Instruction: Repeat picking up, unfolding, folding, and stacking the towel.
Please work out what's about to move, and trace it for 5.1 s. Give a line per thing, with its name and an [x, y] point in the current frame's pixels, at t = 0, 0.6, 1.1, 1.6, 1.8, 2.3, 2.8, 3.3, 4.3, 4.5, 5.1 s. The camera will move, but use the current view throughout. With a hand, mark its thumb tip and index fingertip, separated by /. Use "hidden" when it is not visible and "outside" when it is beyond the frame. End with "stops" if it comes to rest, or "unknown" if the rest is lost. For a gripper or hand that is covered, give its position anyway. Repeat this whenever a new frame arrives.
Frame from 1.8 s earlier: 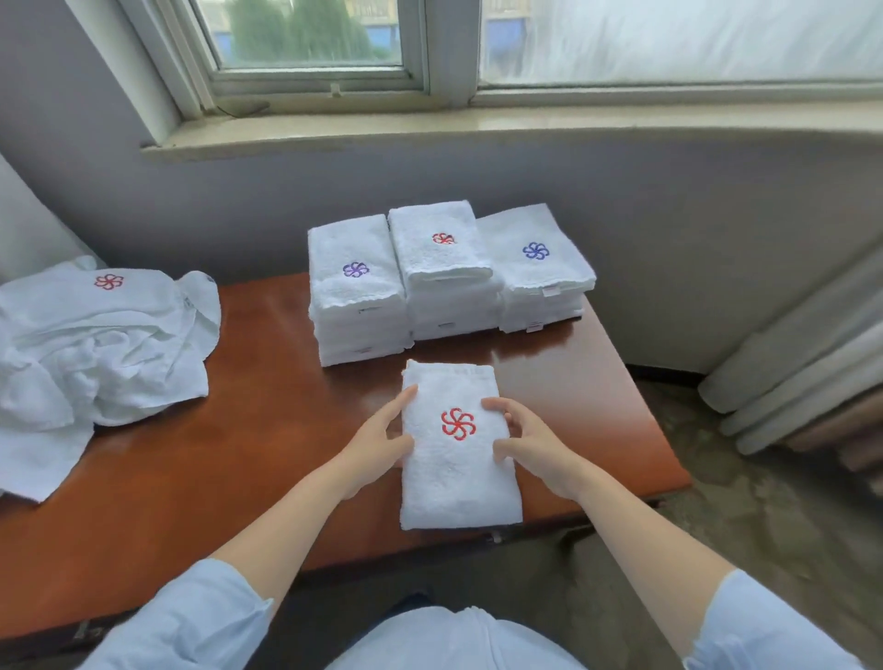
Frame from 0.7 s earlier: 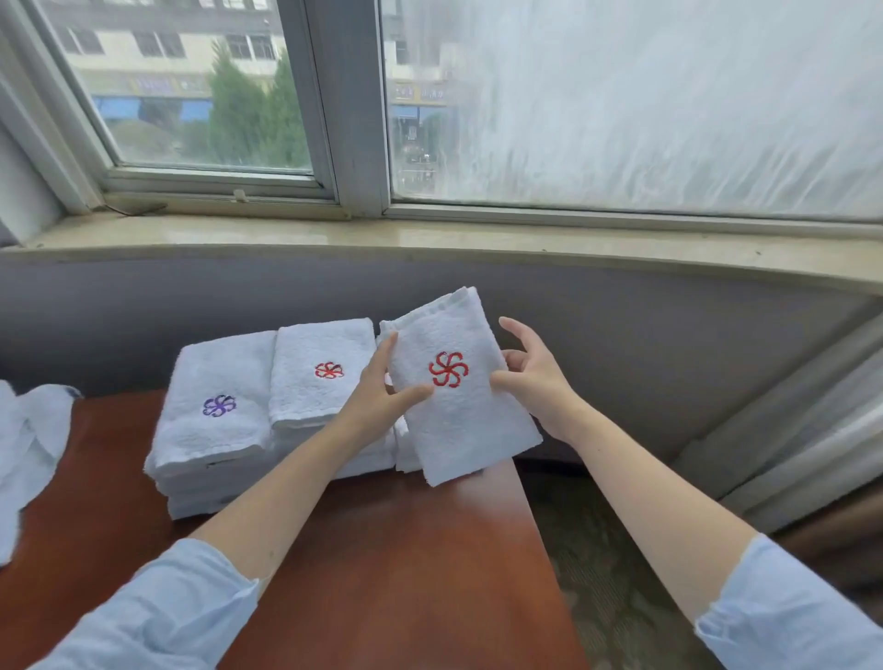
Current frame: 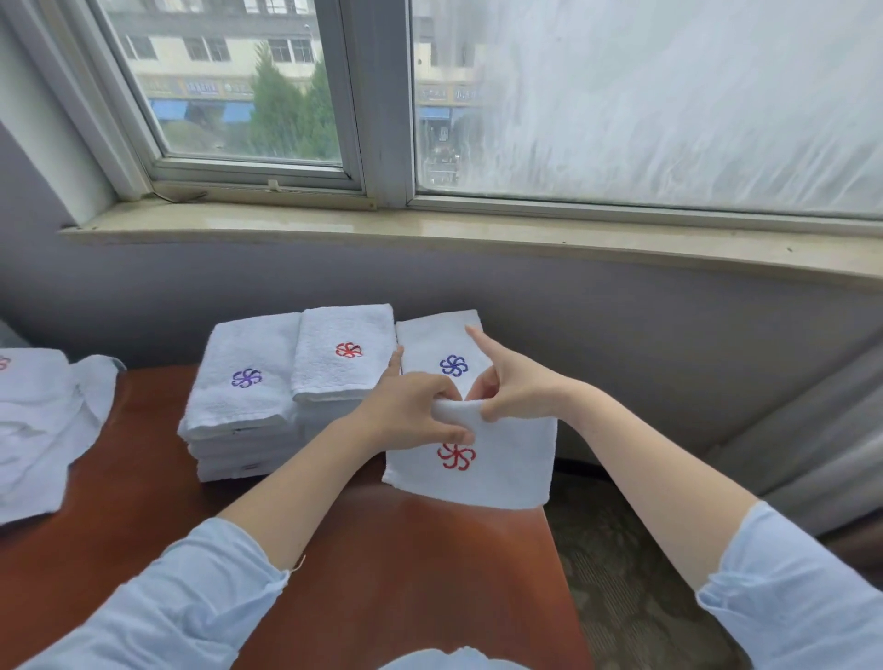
folded white towel with red pinwheel logo: [472, 453] [448, 446] [435, 386] [455, 362] [460, 339] [453, 321] [447, 352] stops
left hand: [473, 431]/[454, 409] [448, 417]/[425, 431] [418, 353]/[420, 363] [422, 347]/[406, 298] [430, 325]/[426, 289] [427, 340]/[419, 285] [422, 376]/[412, 327] [429, 393]/[415, 348] outside outside outside
right hand: [483, 414]/[470, 322] [462, 386]/[469, 340] [471, 365]/[468, 358] [491, 354]/[506, 307] [494, 328]/[490, 301] [483, 337]/[476, 293] [475, 371]/[467, 324] [456, 396]/[439, 345] outside outside outside

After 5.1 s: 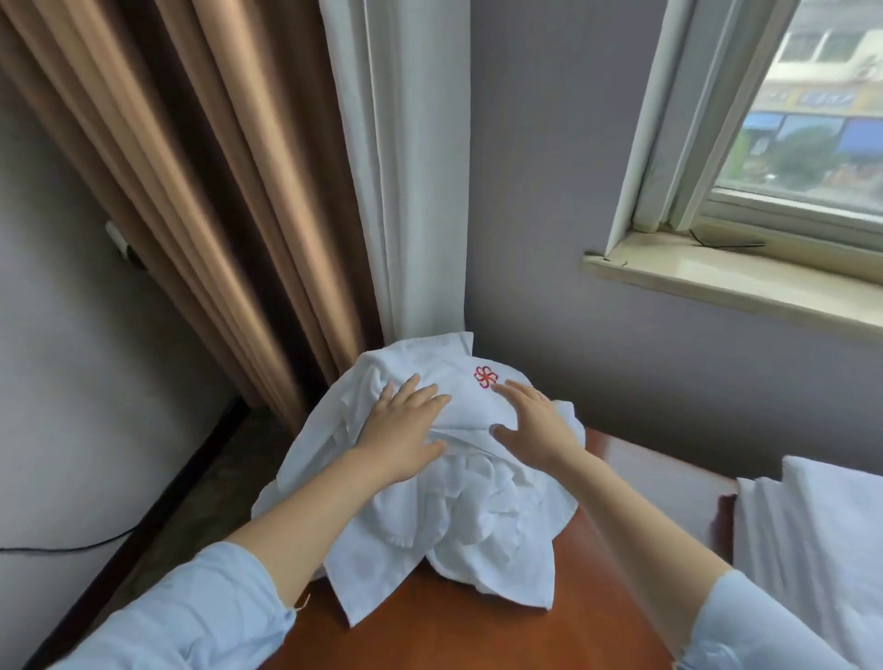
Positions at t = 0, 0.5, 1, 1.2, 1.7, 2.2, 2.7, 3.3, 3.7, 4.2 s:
loose white towel with red flower logo: [453, 401] [449, 414] [472, 406] [480, 433] outside outside outside outside outside outside
left hand: [446, 435]/[449, 388] [439, 367]/[435, 346] [457, 369]/[444, 374] [486, 410]/[458, 412] outside outside outside outside outside outside
right hand: [493, 424]/[494, 382] [477, 366]/[466, 349] [507, 355]/[494, 355] [557, 390]/[529, 386] outside outside outside outside outside outside

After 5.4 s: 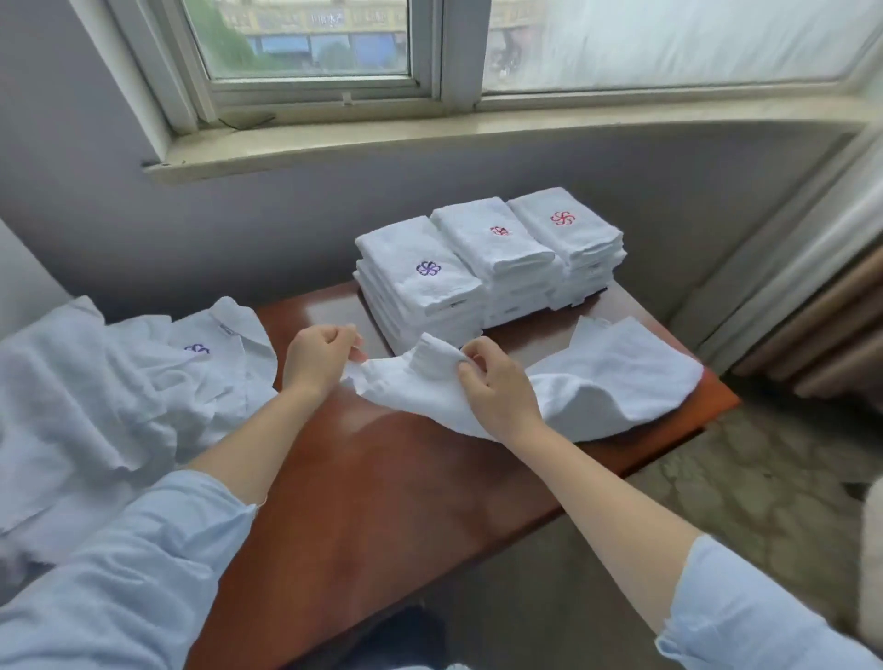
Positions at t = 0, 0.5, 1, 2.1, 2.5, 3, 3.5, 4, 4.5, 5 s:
loose white towel with red flower logo: [524, 394] [471, 451] [450, 451] [499, 439] [514, 444] [534, 464] [511, 455] [528, 415] [529, 413] [536, 413]
left hand: [349, 326]/[363, 349] [298, 403]/[303, 412] [368, 447]/[357, 430] [498, 388]/[497, 386] [541, 437]/[541, 440] [585, 492]/[570, 467] [579, 433]/[560, 407] [569, 353]/[545, 334] [551, 354]/[543, 349] [547, 353]/[543, 347]
right hand: [462, 363]/[461, 368] [369, 519]/[363, 513] [455, 447]/[443, 439] [568, 374]/[552, 371] [614, 406]/[621, 406] [664, 476]/[638, 461] [625, 406]/[592, 383] [615, 348]/[592, 331] [597, 319]/[571, 312] [609, 318]/[604, 319]

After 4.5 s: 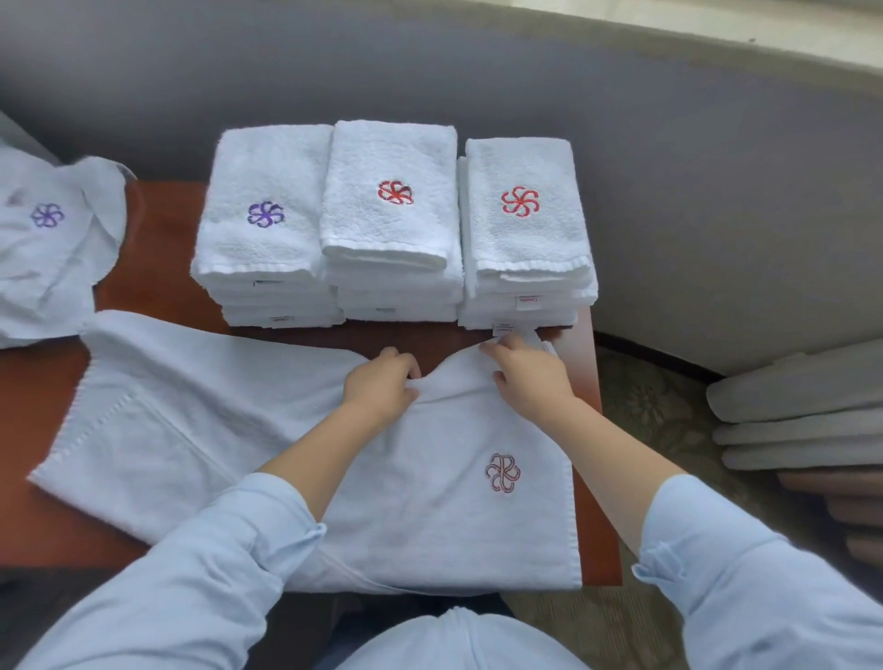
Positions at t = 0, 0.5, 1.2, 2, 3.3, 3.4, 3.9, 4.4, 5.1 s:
loose white towel with red flower logo: [324, 449] [323, 457] [318, 460] [338, 457] [335, 445] [346, 439] [384, 447] [382, 437] [292, 452]
left hand: [412, 386]/[413, 374] [403, 385]/[407, 373] [395, 343]/[403, 341] [400, 318]/[384, 322] [424, 454]/[436, 422] [433, 455]/[449, 420] [386, 433]/[404, 405] [200, 434]/[216, 396] [123, 374]/[129, 355]
right hand: [506, 368]/[484, 340] [516, 377]/[506, 375] [493, 378]/[486, 352] [546, 315]/[542, 324] [525, 462]/[507, 427] [537, 465]/[521, 429] [482, 430]/[472, 400] [277, 423]/[262, 395] [202, 392]/[200, 376]

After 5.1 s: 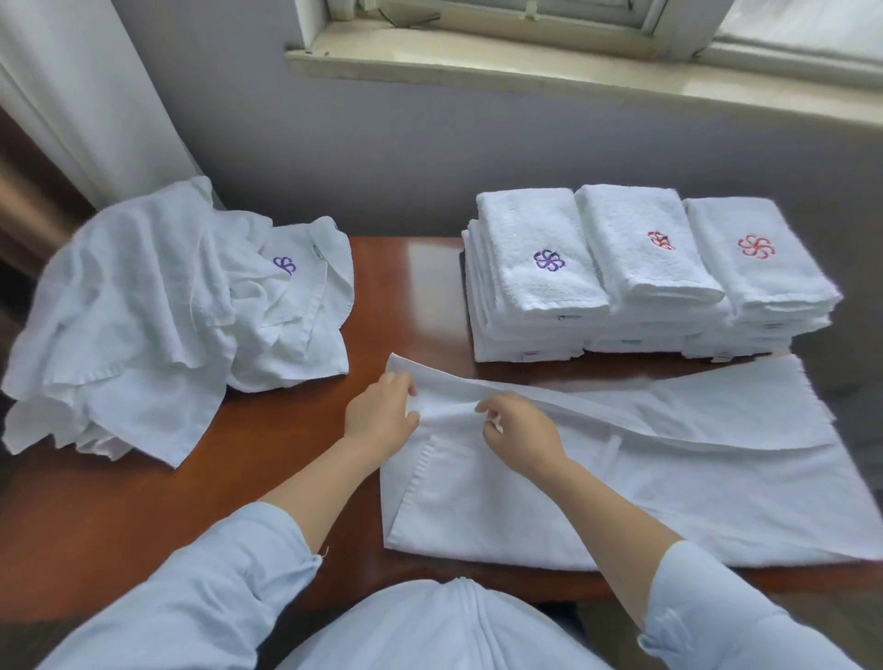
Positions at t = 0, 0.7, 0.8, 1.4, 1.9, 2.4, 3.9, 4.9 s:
loose white towel with red flower logo: [614, 470] [594, 444] [592, 438] [597, 446] [610, 450] [622, 458] [585, 472] [604, 495]
left hand: [411, 407]/[409, 390] [383, 387]/[384, 388] [380, 364]/[382, 368] [375, 391]/[372, 381] [452, 443]/[470, 415] [459, 466]/[458, 476] [383, 425]/[402, 399] [416, 435]/[414, 436]
right hand: [494, 421]/[479, 407] [452, 355]/[448, 361] [452, 339]/[450, 343] [470, 411]/[458, 406] [526, 466]/[514, 443] [547, 515]/[531, 508] [475, 422]/[457, 412] [483, 460]/[471, 453]

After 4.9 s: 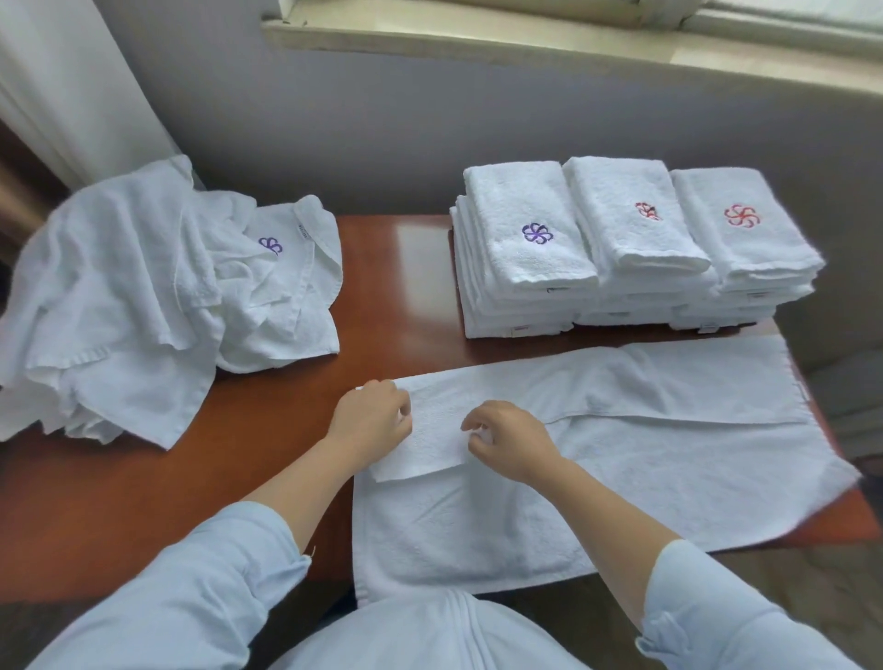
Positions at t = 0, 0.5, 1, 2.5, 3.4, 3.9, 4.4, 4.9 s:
loose white towel with red flower logo: [593, 463] [584, 451] [578, 448] [557, 444] [588, 462] [585, 458] [623, 462] [635, 455]
left hand: [408, 411]/[406, 413] [385, 384]/[386, 385] [387, 394]/[384, 391] [463, 412]/[480, 394] [524, 433]/[531, 415] [648, 466]/[650, 415] [603, 454]/[598, 415] [438, 471]/[433, 429]
right hand: [474, 433]/[463, 427] [465, 410]/[453, 403] [450, 403]/[443, 395] [627, 440]/[608, 404] [672, 419]/[651, 403] [721, 464]/[704, 411] [675, 444]/[653, 405] [521, 451]/[495, 415]

